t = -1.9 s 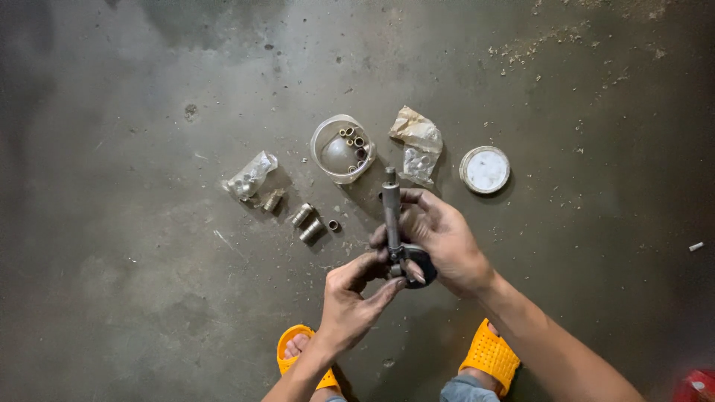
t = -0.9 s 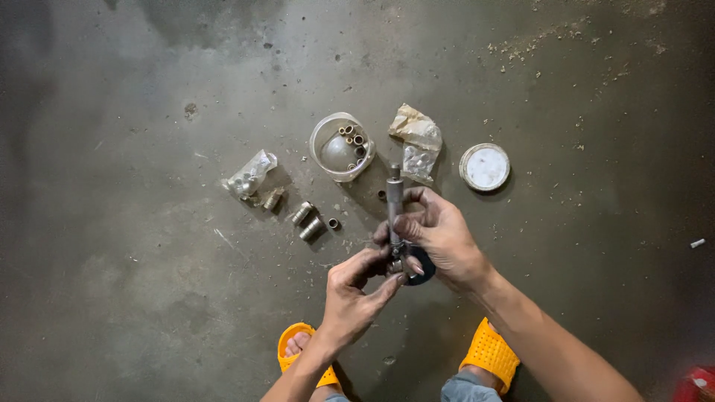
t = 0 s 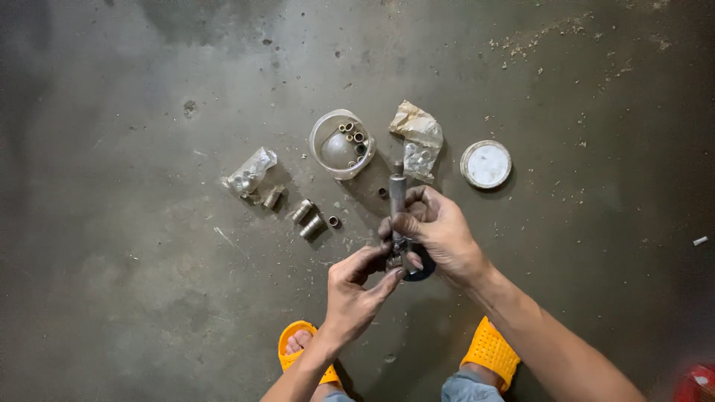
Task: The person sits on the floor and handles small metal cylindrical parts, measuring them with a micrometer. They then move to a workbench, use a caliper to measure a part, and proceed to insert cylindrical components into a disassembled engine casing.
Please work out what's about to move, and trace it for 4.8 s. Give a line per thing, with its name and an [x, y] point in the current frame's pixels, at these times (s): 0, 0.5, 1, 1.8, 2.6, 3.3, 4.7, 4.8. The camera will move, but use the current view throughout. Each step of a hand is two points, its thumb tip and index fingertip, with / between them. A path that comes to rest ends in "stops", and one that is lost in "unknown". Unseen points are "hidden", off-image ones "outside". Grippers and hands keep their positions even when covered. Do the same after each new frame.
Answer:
micrometer: [400, 228] [401, 228] [400, 227] [454, 175] [491, 161] [488, 167] stops
small metal bushing: [395, 261] [397, 262] [397, 261] [354, 237] [361, 224] [366, 215] stops
small metal bushing: [382, 192] [382, 192] [382, 192] [382, 192] [382, 192] [382, 192] [401, 270] [399, 272]
left hand: [399, 275]/[393, 251] [403, 277]/[397, 251] [401, 276]/[394, 251] [360, 247]/[355, 230] [354, 248]/[357, 217] [345, 194]/[290, 148] [397, 280]/[389, 256] [395, 279]/[389, 258]
right hand: [397, 217]/[400, 206] [406, 206]/[390, 209] [424, 195]/[394, 190] [448, 173]/[450, 179] [483, 166]/[495, 151] [409, 197]/[407, 183] [413, 274]/[414, 265] [412, 274]/[412, 269]

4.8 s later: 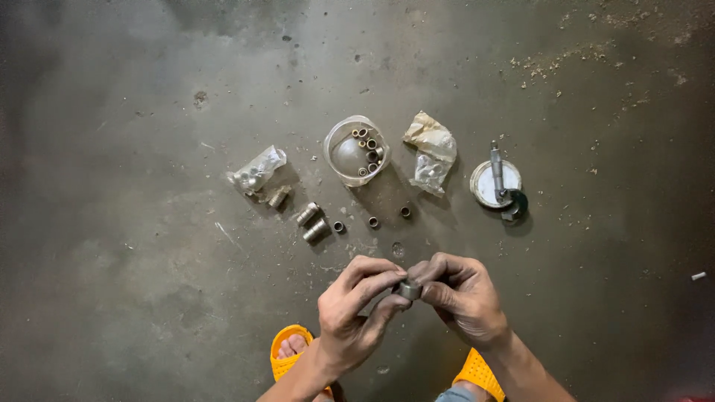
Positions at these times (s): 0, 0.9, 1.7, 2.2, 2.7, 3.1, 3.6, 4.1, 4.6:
micrometer: [500, 185] [501, 185] [557, 203] [542, 215] [476, 236] [421, 253] [417, 245] stops
small metal bushing: [409, 289] [365, 268] [384, 296] [402, 296] [387, 267] [392, 267] [402, 279] stops
left hand: [408, 299]/[404, 277] [352, 270]/[363, 268] [384, 313]/[382, 286] [401, 317]/[399, 273] [382, 272]/[384, 264] [393, 277]/[394, 250] [408, 297]/[401, 261] [409, 296]/[405, 267] [410, 296]/[405, 270]
right hand: [425, 294]/[424, 289] [509, 204]/[516, 186] [536, 224]/[540, 190] [548, 213]/[542, 181] [491, 242]/[467, 201] [436, 240]/[406, 228] [437, 232]/[402, 222] [440, 223]/[412, 211] [447, 217]/[414, 213]

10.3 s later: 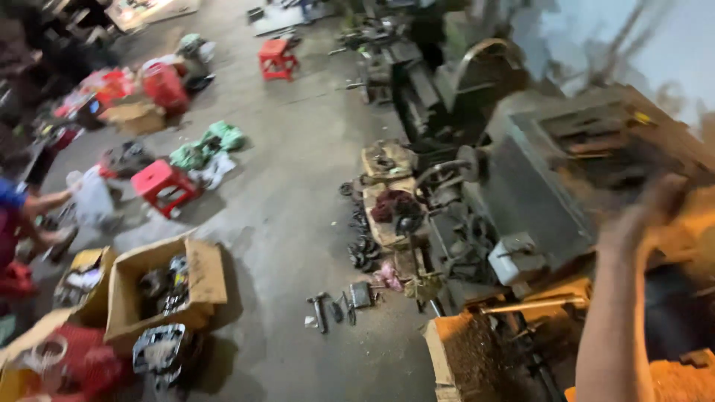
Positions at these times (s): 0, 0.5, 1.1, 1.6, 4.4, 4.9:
steel vernier caliper: [527, 213] [395, 279] outside outside [619, 188] hidden
right hand: [651, 179]/[662, 184] [407, 311]/[404, 299] outside outside [624, 185]/[622, 178] [622, 161]/[615, 170]

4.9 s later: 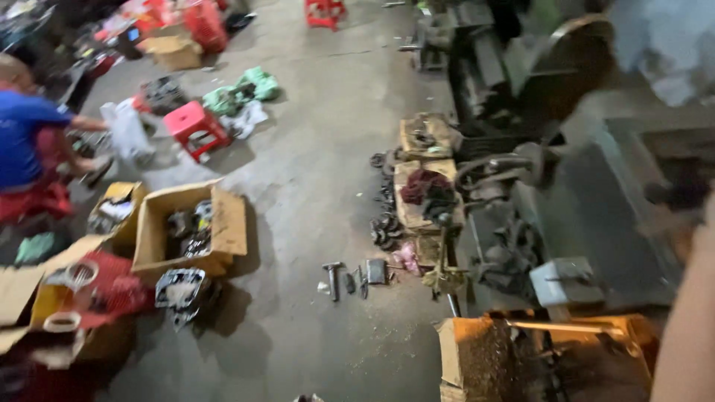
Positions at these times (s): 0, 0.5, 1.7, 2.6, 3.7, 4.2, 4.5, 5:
small metal bushing: hidden [259, 379] [183, 66] outside outside outside outside outside

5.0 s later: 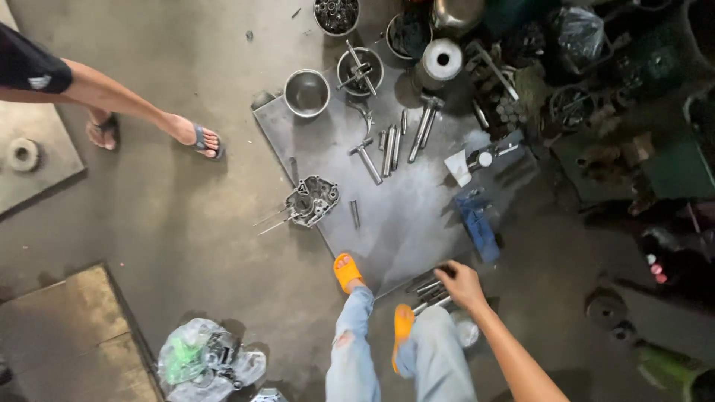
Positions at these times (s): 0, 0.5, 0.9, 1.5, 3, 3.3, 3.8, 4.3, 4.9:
small metal bushing: [374, 386] [353, 295] [351, 185] [360, 193] [358, 192] [360, 192] hidden hidden hidden
splined steel shaft: [404, 122] [404, 122] [406, 120] [374, 177] [364, 195] stops
right hand: [433, 274]/[442, 269] [425, 159]/[429, 164] [405, 121]/[414, 122] [380, 180]/[377, 174] [372, 202]/[371, 196] [373, 203]/[373, 198] [363, 196]/[354, 188] [327, 185]/[324, 182] [325, 182]/[327, 181]

